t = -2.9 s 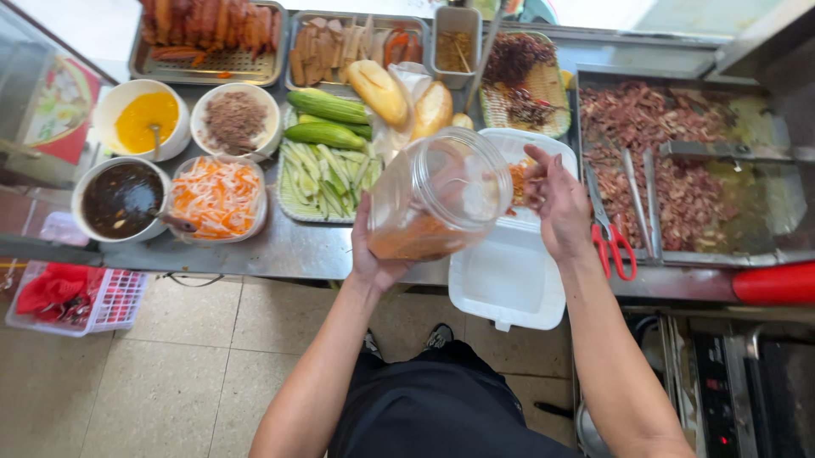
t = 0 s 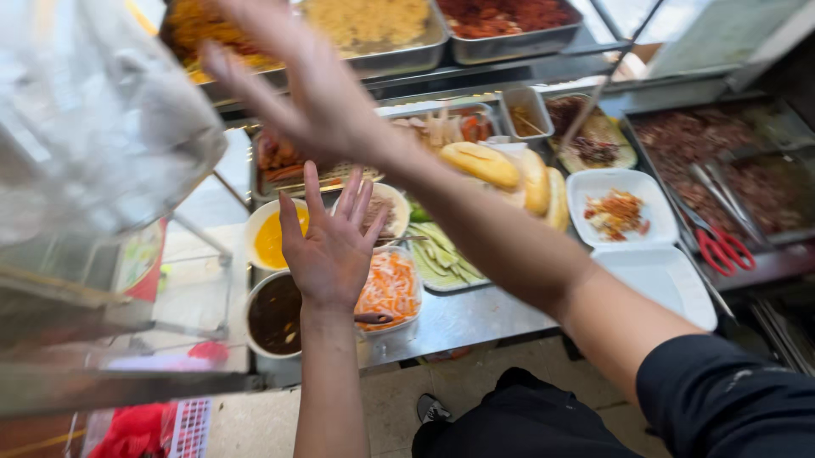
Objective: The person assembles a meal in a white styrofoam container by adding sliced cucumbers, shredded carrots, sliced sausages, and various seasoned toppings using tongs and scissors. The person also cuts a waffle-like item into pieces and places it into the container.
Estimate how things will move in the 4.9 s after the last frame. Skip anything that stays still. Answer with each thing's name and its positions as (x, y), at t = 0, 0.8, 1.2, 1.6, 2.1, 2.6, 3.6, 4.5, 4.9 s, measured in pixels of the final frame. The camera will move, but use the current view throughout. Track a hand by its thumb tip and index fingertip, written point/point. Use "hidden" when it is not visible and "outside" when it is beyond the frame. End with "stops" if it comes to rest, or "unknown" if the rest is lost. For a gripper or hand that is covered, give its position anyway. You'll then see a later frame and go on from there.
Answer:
left hand: (281, 203)/(314, 164) (549, 228)/(521, 210) (544, 257)/(520, 241) (573, 259)/(526, 240) (508, 284)/(486, 271) (511, 268)/(499, 257) (523, 260)/(511, 250) (521, 258)/(513, 248) (524, 255)/(518, 247)
right hand: (267, 128)/(253, 67) (576, 218)/(580, 187) (677, 218)/(663, 212) (588, 219)/(572, 215) (509, 190)/(500, 176) (506, 188)/(501, 173) (507, 185)/(499, 177) (517, 184)/(506, 175) (527, 184)/(513, 175)

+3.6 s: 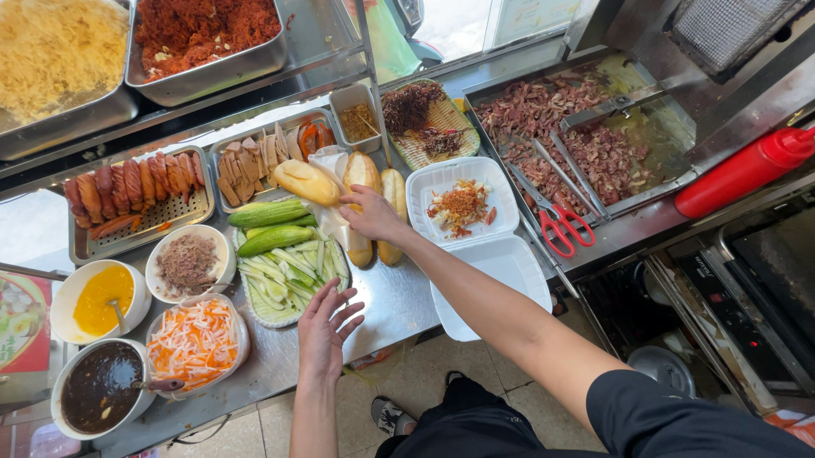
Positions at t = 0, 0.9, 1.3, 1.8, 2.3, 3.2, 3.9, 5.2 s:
metal tongs: (573, 176) (573, 176) (573, 176) (573, 176) (573, 176) (573, 176) (599, 157) outside
metal sandwich press lid: (777, 282) (777, 282) (777, 282) (777, 282) (777, 282) (777, 282) (777, 282) outside
left hand: (333, 292)/(336, 279) (330, 290)/(338, 277) (332, 287)/(342, 275) (340, 283)/(350, 274) (344, 293)/(338, 271) (465, 258)/(464, 237) (553, 238)/(551, 233) (802, 269)/(811, 250)
right hand: (342, 209)/(341, 200) (344, 209)/(341, 199) (352, 208)/(347, 199) (366, 207)/(363, 195) (355, 239)/(349, 226) (553, 249)/(547, 233) (588, 188)/(608, 174) outside

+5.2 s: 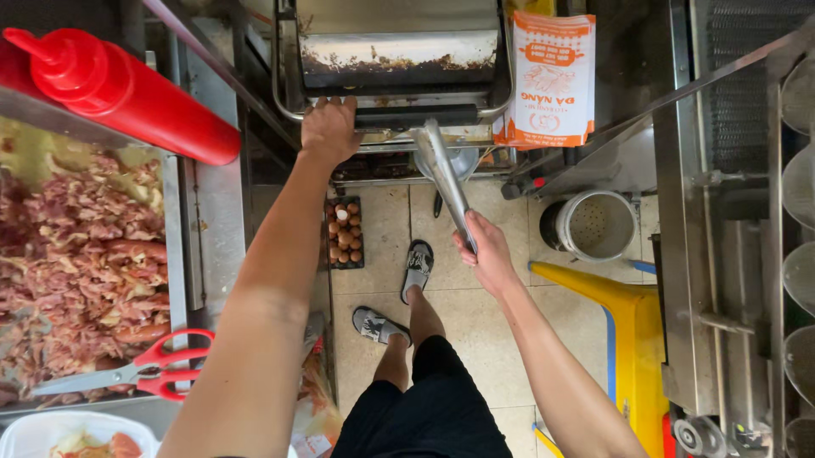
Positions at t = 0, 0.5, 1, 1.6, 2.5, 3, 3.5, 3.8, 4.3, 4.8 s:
metal tongs: (447, 184) (417, 160) (388, 57) (472, 231) outside outside outside outside outside outside
red-handled scissors: (134, 373) (134, 373) (134, 373) (134, 373) (134, 373) (160, 369) (198, 417) (192, 435) outside outside
metal sandwich press lid: (397, 53) (392, 28) (388, 31) (383, 34) (385, 149) stops
flat ridged toasted bread: hidden (356, 81) (368, 14) (428, 188) outside outside outside outside outside outside
left hand: (360, 139)/(347, 109) (329, 88)/(320, 77) unknown
right hand: (470, 215)/(457, 223) (436, 186)/(427, 192) (394, 91)/(393, 88) (500, 259)/(489, 243) outside (199, 417)/(149, 399) outside outside outside outside

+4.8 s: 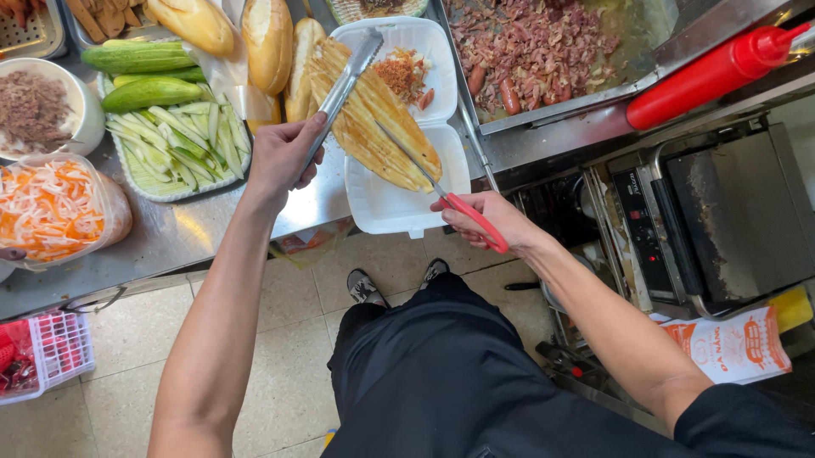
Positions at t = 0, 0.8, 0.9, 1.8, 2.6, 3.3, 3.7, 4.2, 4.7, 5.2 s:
metal tongs: (337, 99) (322, 129) (342, 152) (361, 202) (375, 196) (363, 198) (362, 200) (354, 199) (377, 197) (374, 189)
red-handled scissors: (446, 196) (472, 225) (464, 226) (452, 248) (445, 239) (438, 246) (422, 243) (424, 243) (431, 244) (462, 240)
flat ridged toasted bread: (372, 117) (358, 117) (380, 135) (384, 184) (393, 178) (375, 178) (372, 181) (358, 183) (390, 181) (390, 186)
left hand: (324, 115)/(332, 142) (324, 148)/(340, 163) (344, 173)/(361, 183) (356, 217)/(373, 228) (367, 210)/(384, 218) (359, 212)/(375, 222) (362, 216)/(378, 228) (354, 214)/(371, 231) (375, 215)/(389, 223) (362, 210)/(373, 224)
right hand: (445, 212)/(432, 210) (475, 234)/(454, 235) (474, 235)/(450, 240) (455, 262)/(437, 266) (447, 252)/(428, 261) (442, 257)/(421, 267) (421, 254)/(410, 268) (420, 258)/(409, 270) (428, 257)/(418, 269) (460, 253)/(450, 265)

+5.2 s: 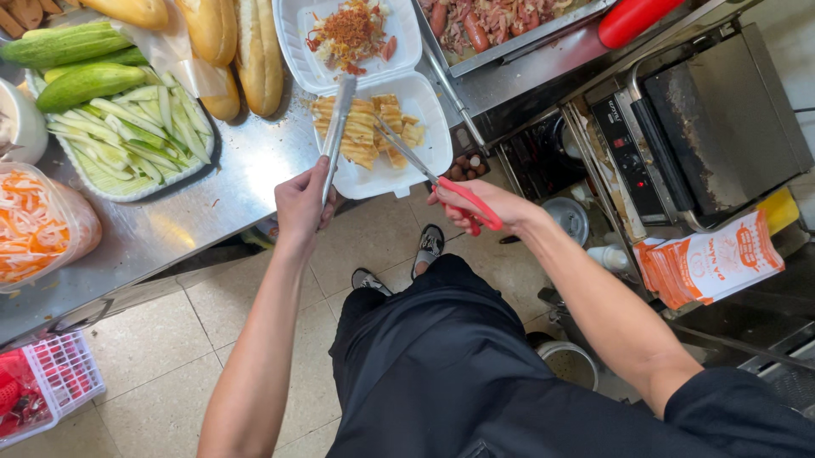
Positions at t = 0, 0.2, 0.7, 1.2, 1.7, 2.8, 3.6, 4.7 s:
metal tongs: (334, 137) (339, 132) (338, 135) (339, 131) (359, 150) (347, 149) (332, 186) (475, 48)
red-handled scissors: (436, 181) (431, 179) (420, 181) (414, 201) (416, 179) (393, 200) (390, 186) (506, 5)
flat ridged toasted bread: (349, 129) (360, 136) (367, 143) (364, 118) (380, 131) (387, 138) stops
left hand: (325, 160)/(340, 176) (327, 155)/(340, 174) (328, 152)/(339, 161) (338, 144)/(357, 159) (359, 168)/(373, 175) (346, 167)/(363, 174) (328, 209)/(332, 212) (480, 68)/(486, 79)
right hand: (433, 188)/(427, 206) (434, 196)/(430, 206) (417, 196)/(419, 209) (416, 213)/(407, 222) (411, 186)/(404, 204) (389, 207)/(385, 225) (380, 196)/(380, 216) (523, 24)/(534, 12)

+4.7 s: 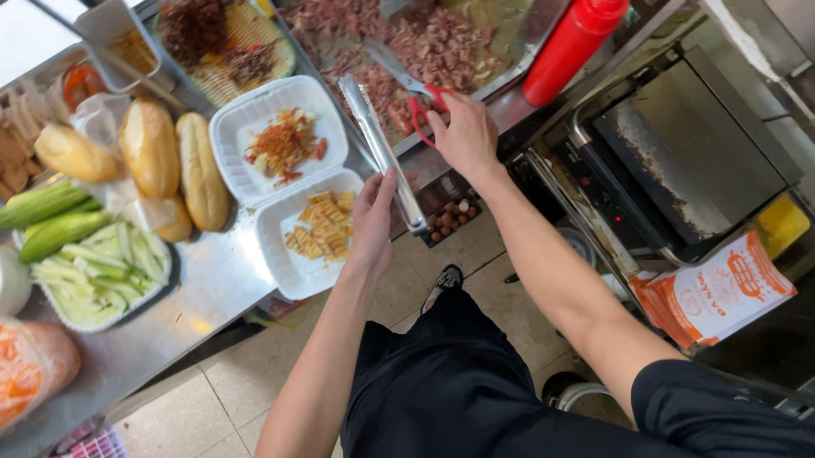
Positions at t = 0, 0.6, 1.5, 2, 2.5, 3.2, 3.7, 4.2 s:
metal tongs: (383, 155) (666, 195) (739, 170) (668, 304) (616, 185) (442, 129) (353, 160) (263, 231)
red-handled scissors: (424, 92) (440, 97) (440, 97) (440, 97) (440, 97) (440, 97) (440, 97) (406, 90)
metal sandwich press lid: (690, 155) (690, 155) (764, 119) (697, 123) (683, 155) stops
flat ridged toasted bread: hidden hidden (756, 140) (660, 241) (630, 87) (480, 34) (376, 67) (287, 155)
left hand: (390, 174)/(403, 177) (635, 154)/(648, 126) (745, 67)/(744, 60) (634, 140)/(636, 127) (601, 199)/(609, 196) (437, 158)/(448, 162) (347, 186)/(363, 194) (254, 263)/(272, 265)
right hand: (434, 116)/(443, 102) (670, 234)/(660, 231) (730, 185)/(724, 186) (687, 337)/(673, 325) (628, 234)/(630, 220) (594, 181)/(593, 185) (584, 174)/(583, 176) (427, 133)/(429, 99)

